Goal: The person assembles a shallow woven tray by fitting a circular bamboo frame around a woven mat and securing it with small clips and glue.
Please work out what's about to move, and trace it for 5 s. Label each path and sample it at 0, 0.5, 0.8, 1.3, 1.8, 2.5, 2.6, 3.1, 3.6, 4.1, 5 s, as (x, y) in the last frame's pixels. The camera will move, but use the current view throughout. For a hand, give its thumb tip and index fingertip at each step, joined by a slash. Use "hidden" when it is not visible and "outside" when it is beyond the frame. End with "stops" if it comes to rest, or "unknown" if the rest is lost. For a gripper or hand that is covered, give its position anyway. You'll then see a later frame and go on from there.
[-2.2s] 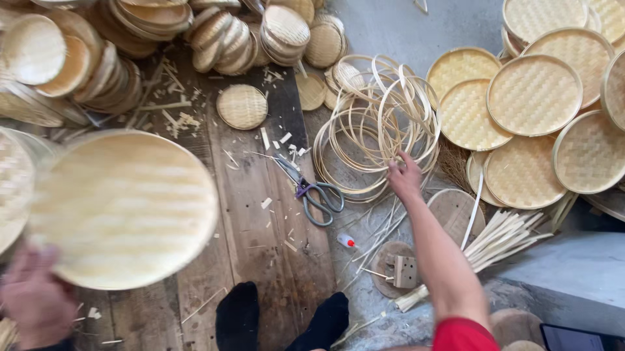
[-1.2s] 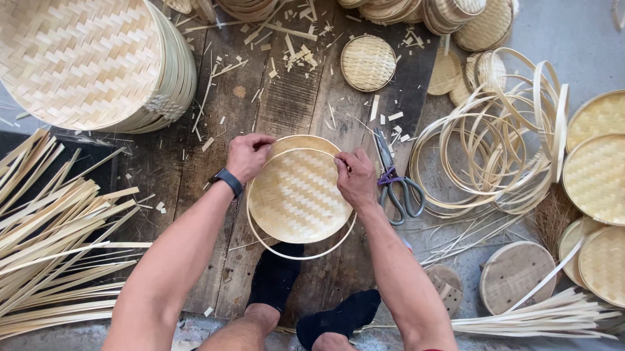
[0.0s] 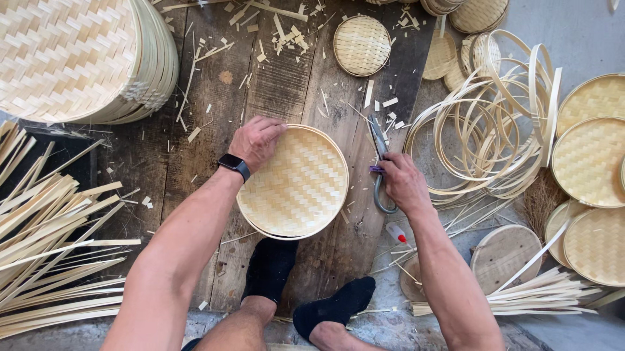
shallow woven bamboo tray: (293, 181) (292, 182) (289, 181) (286, 178) (287, 174) (287, 168) (287, 167) (285, 162) (287, 162) stops
thin bamboo hoop: (293, 183) (292, 184) (289, 183) (286, 180) (287, 176) (287, 169) (287, 168) (285, 162) (287, 162) stops
small purple clip: (377, 170) (335, 137) (303, 126) (295, 121) (244, 123) stops
left hand: (277, 133)/(285, 127) (277, 133)/(283, 131) (278, 134)/(284, 129) (275, 129)/(280, 118) (253, 231)/(253, 218) (261, 221)/(254, 213) (262, 219)/(254, 211) (260, 224)/(256, 208) (265, 217)/(258, 210) (266, 216)/(261, 208) (275, 219)/(259, 209)
right hand: (387, 173)/(380, 162) (341, 144)/(335, 124) (315, 133)/(305, 120) (306, 138)/(309, 111) (297, 232)/(304, 225) (299, 224)/(300, 221) (299, 221)/(301, 216) (304, 222)/(293, 216) (304, 220)/(306, 213) (301, 218)/(307, 210) (269, 120)/(269, 105)

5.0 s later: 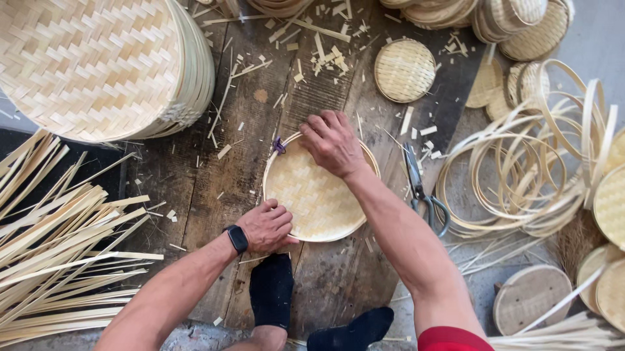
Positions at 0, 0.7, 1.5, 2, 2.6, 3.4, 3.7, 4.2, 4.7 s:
shallow woven bamboo tray: (320, 185) (323, 187) (317, 183) (316, 185) (316, 182) (316, 181) (317, 184) (318, 170) (315, 170)
thin bamboo hoop: (320, 185) (323, 187) (317, 183) (316, 185) (316, 182) (316, 181) (317, 184) (318, 170) (315, 170)
small purple clip: (278, 146) (278, 146) (278, 146) (278, 146) (278, 146) (262, 148) (278, 141) (271, 161) (271, 161)
left hand: (296, 240)/(281, 228) (300, 240)/(284, 227) (300, 239)/(284, 230) (300, 239)/(285, 230) (296, 240)/(282, 229) (285, 231)/(276, 217) (287, 231)/(276, 218) (286, 224)/(289, 217) (289, 219)/(285, 214)
right hand: (302, 143)/(305, 128) (307, 138)/(334, 134) (365, 160)/(374, 165) (336, 213)/(342, 207) (317, 241)/(321, 232) (274, 149)/(266, 140) (289, 144)/(284, 130) (298, 230)/(301, 222) (302, 225)/(304, 222)

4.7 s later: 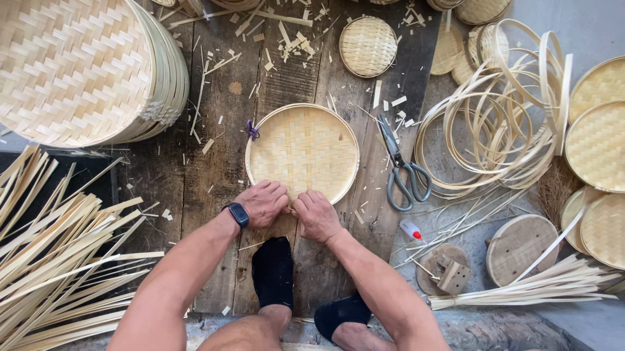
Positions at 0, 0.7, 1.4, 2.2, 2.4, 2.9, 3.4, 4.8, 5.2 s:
shallow woven bamboo tray: (302, 157) (299, 154) (299, 153) (300, 151) (300, 149) (301, 151) (301, 149) (312, 165) (317, 211)
thin bamboo hoop: (302, 157) (299, 154) (299, 153) (300, 151) (300, 149) (301, 151) (301, 149) (312, 165) (317, 211)
left hand: (283, 208)/(279, 204) (284, 209)/(280, 206) (275, 205)/(274, 198) (280, 205)/(283, 202) (283, 204)/(282, 201) (282, 205)/(284, 202) (282, 203)/(281, 202) (307, 218)/(303, 208) (313, 241)/(301, 231)
right hand: (297, 212)/(298, 208) (304, 213)/(307, 207) (296, 219)/(297, 212) (301, 208)/(298, 206) (302, 209)/(299, 207) (298, 206)/(302, 208) (297, 207)/(300, 205) (326, 218)/(332, 208) (324, 239)/(342, 233)

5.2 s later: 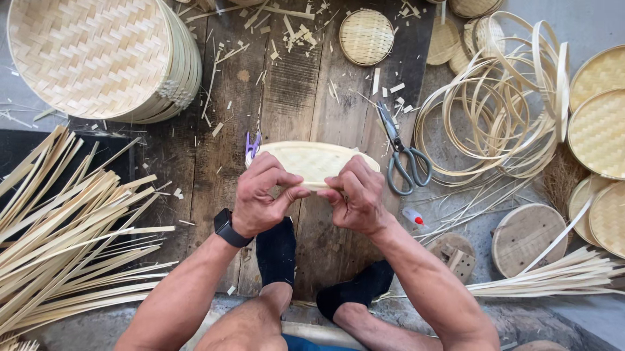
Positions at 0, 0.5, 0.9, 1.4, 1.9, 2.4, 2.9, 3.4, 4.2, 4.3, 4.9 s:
shallow woven bamboo tray: (312, 164) (302, 145) (305, 149) (311, 153) (304, 161) (305, 157) (293, 145) (294, 149) (288, 140) stops
thin bamboo hoop: (312, 164) (302, 145) (305, 149) (311, 153) (304, 161) (305, 157) (293, 145) (294, 149) (288, 140) stops
small purple clip: (252, 146) (252, 146) (252, 146) (252, 146) (252, 146) (252, 146) (252, 146) (252, 146) (333, 174) (352, 166) (354, 160)
left hand: (309, 191)/(298, 180) (260, 177)/(251, 180) (268, 179)/(258, 184) (304, 211)/(308, 202) (292, 210)/(294, 210) (310, 211)/(302, 207) (310, 201)/(305, 195) (310, 201)/(302, 200) (275, 194)/(283, 191) (276, 196)/(282, 191) (303, 196)/(294, 193)
right hand: (319, 189)/(335, 184) (297, 202)/(303, 193) (284, 201)/(298, 199) (350, 185)/(358, 182) (327, 210)/(325, 206) (329, 207)/(334, 197) (335, 183)/(349, 180) (334, 183)/(348, 183) (330, 178)/(328, 169) (342, 169)/(348, 159) (320, 179)/(331, 186)

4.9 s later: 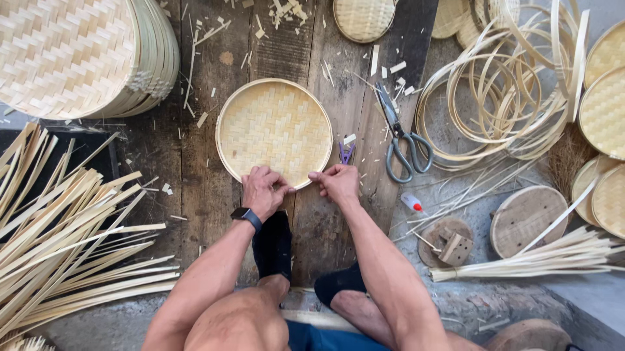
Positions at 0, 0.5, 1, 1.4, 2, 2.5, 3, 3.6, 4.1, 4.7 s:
shallow woven bamboo tray: (273, 136) (280, 139) (284, 144) (292, 170) (285, 166) (262, 143) (277, 146) (274, 148) (285, 121) (265, 133)
thin bamboo hoop: (273, 136) (280, 139) (284, 144) (292, 170) (285, 166) (262, 143) (277, 146) (274, 148) (285, 121) (265, 133)
left hand: (294, 192)/(284, 189) (299, 194)/(290, 191) (308, 195)/(302, 187) (275, 142)/(291, 133) (268, 134)/(274, 126) (219, 161)/(217, 155) (231, 153)/(224, 146) (223, 169)/(227, 144) (270, 177)/(264, 171) (279, 181)/(280, 183)
right hand: (311, 174)/(323, 181) (317, 176)/(328, 183) (325, 172)/(334, 166) (329, 161)/(333, 143) (308, 140)/(307, 128) (330, 166)/(344, 155) (327, 172)/(333, 160) (286, 203)/(291, 186) (288, 183)/(295, 175) (312, 180)/(321, 163)

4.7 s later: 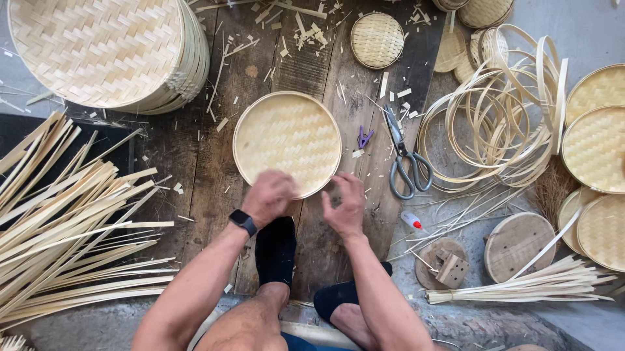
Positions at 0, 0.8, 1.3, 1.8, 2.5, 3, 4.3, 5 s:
shallow woven bamboo tray: (287, 144) (305, 161) outside outside hidden hidden hidden hidden
thin bamboo hoop: (287, 144) (305, 161) outside outside hidden hidden hidden hidden
shallow woven bamboo tray: hidden hidden hidden hidden (308, 177) (299, 174) stops
thin bamboo hoop: hidden hidden hidden hidden (554, 170) (304, 194) (296, 177) (295, 177)
left hand: (292, 191)/(293, 193) (248, 167)/(246, 160) (217, 128)/(209, 118) (205, 128)/(194, 111) (271, 195)/(264, 180) (264, 126)/(263, 115) (284, 131)/(285, 123) (290, 127)/(291, 123)
right hand: (324, 192)/(334, 177) (354, 171)/(348, 176) outside (496, 217)/(491, 215) (530, 200)/(538, 202) (339, 147)/(339, 143) (315, 128)/(321, 125) (354, 154)/(355, 142)

